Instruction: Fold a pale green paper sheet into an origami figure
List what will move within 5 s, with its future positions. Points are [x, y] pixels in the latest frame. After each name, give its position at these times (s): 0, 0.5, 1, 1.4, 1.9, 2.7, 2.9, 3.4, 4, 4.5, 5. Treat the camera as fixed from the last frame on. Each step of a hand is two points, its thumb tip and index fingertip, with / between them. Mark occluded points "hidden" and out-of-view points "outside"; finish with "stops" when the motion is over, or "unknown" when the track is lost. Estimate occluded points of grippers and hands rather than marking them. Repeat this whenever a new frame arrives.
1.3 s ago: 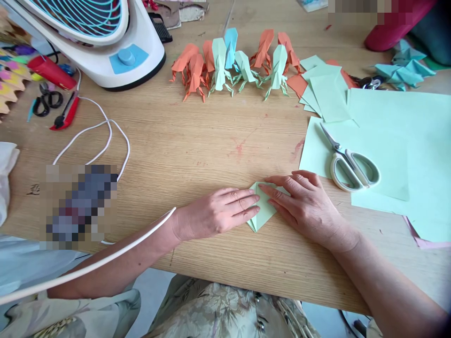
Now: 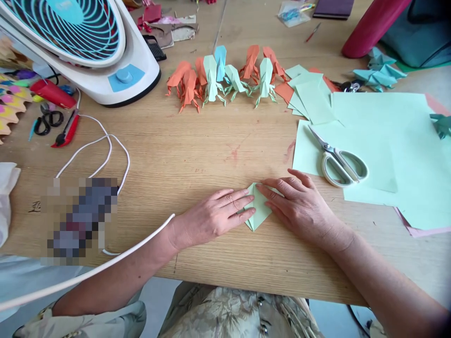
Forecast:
left hand: [238, 217]/[255, 213] [237, 218]/[255, 214] [237, 218]/[255, 215] [236, 221]/[254, 219] [237, 223]/[254, 220] [237, 224]/[255, 221] [238, 225]/[251, 222] [235, 222]/[255, 221] [240, 230]/[254, 211] [231, 202]/[247, 188] [248, 253]/[261, 210]
right hand: [270, 200]/[257, 189] [271, 200]/[257, 189] [271, 200]/[257, 189] [272, 199]/[256, 189] [272, 200]/[258, 189] [272, 212]/[257, 202] [267, 235]/[250, 225] [264, 241]/[250, 231] stops

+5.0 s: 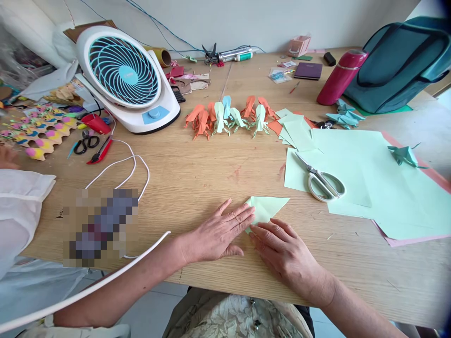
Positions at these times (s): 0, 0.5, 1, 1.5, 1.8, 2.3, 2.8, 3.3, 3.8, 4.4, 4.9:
left hand: [248, 259]/[258, 219] [248, 265]/[257, 217] [251, 261]/[254, 212] [254, 252]/[253, 204] [254, 248]/[254, 203] [246, 218]/[248, 188] [254, 191]/[254, 171] [255, 190]/[254, 169] [255, 190]/[254, 168] [242, 204]/[256, 197] [240, 214]/[252, 211]
right hand: [261, 247]/[249, 240] [262, 248]/[250, 243] [261, 249]/[250, 242] [259, 249]/[248, 242] [258, 248]/[249, 244] [262, 247]/[250, 241] [262, 247]/[250, 242] [280, 250]/[264, 242] [260, 254]/[247, 238] [259, 252]/[245, 236] [287, 208]/[284, 195]

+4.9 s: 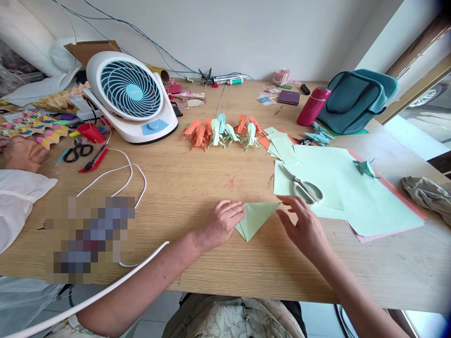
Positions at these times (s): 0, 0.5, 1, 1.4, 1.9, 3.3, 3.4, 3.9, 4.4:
left hand: [236, 219]/[247, 216] [238, 220]/[248, 215] [238, 220]/[249, 215] [238, 220]/[248, 215] [238, 220]/[248, 217] [233, 226]/[250, 223] [233, 226]/[250, 223] [231, 227]/[252, 224] [228, 228]/[252, 224]
right hand: [278, 212]/[274, 201] [268, 201]/[272, 192] [260, 212]/[256, 206] [259, 226]/[247, 219] [259, 230]/[247, 224] [264, 237]/[249, 230] [264, 237]/[249, 231] [266, 251]/[249, 241] [264, 254]/[248, 240]

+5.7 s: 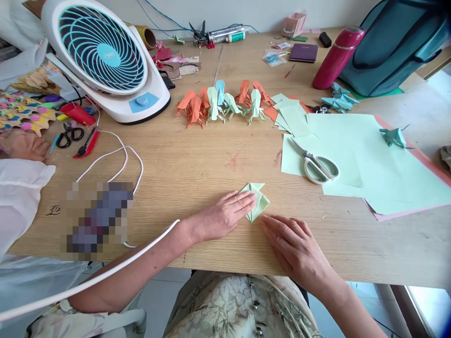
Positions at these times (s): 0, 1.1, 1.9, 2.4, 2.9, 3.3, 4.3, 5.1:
left hand: [239, 215]/[257, 205] [241, 220]/[258, 206] [241, 220]/[258, 207] [255, 210]/[259, 201] [252, 205]/[254, 202] [253, 204]/[254, 201] [258, 205]/[259, 192] [256, 212]/[263, 196]
right hand: [274, 241]/[259, 227] [264, 240]/[252, 220] [261, 237]/[250, 220] [260, 235]/[250, 220] [260, 235]/[251, 221] [260, 235]/[250, 221] [260, 236]/[251, 221] [278, 229]/[268, 220]

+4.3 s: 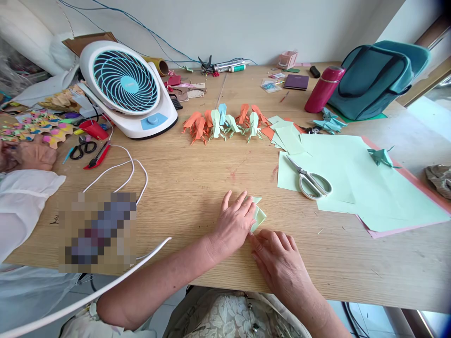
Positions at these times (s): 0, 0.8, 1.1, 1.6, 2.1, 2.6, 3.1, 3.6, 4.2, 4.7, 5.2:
left hand: [255, 219]/[256, 207] [254, 226]/[260, 210] [254, 227]/[261, 211] [255, 230]/[264, 213] [256, 231]/[267, 215] [252, 227]/[256, 206] [254, 228]/[259, 208] [257, 228]/[257, 205] [253, 225]/[255, 201] [252, 225]/[253, 201] [252, 225]/[251, 200]
right hand: [257, 250]/[248, 236] [274, 244]/[264, 234] [278, 243]/[268, 235] [283, 241]/[273, 233] [283, 239]/[274, 231] [276, 233]/[268, 217] [268, 229]/[263, 211] [267, 226]/[263, 208] [259, 224]/[257, 208] [258, 218]/[254, 204] [258, 220]/[255, 205]

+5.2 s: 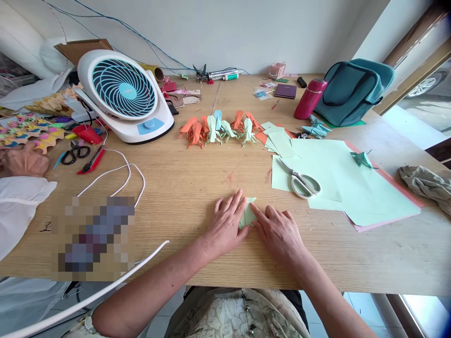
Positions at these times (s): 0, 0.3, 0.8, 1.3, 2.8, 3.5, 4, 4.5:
pale green folded origami paper: [247, 213] [247, 213] [251, 214] [255, 215] [255, 196] [251, 195] [249, 193] [252, 191]
left hand: [249, 224]/[248, 200] [250, 224]/[248, 200] [252, 227]/[246, 197] [251, 229]/[249, 210] [259, 211]/[257, 210] [258, 208]/[252, 211] [254, 209]/[253, 205] [252, 209]/[247, 211]
right hand: [255, 219]/[252, 205] [257, 223]/[254, 209] [266, 235]/[263, 219] [275, 220]/[273, 211] [259, 179]/[262, 188] [253, 187]/[253, 194] stops

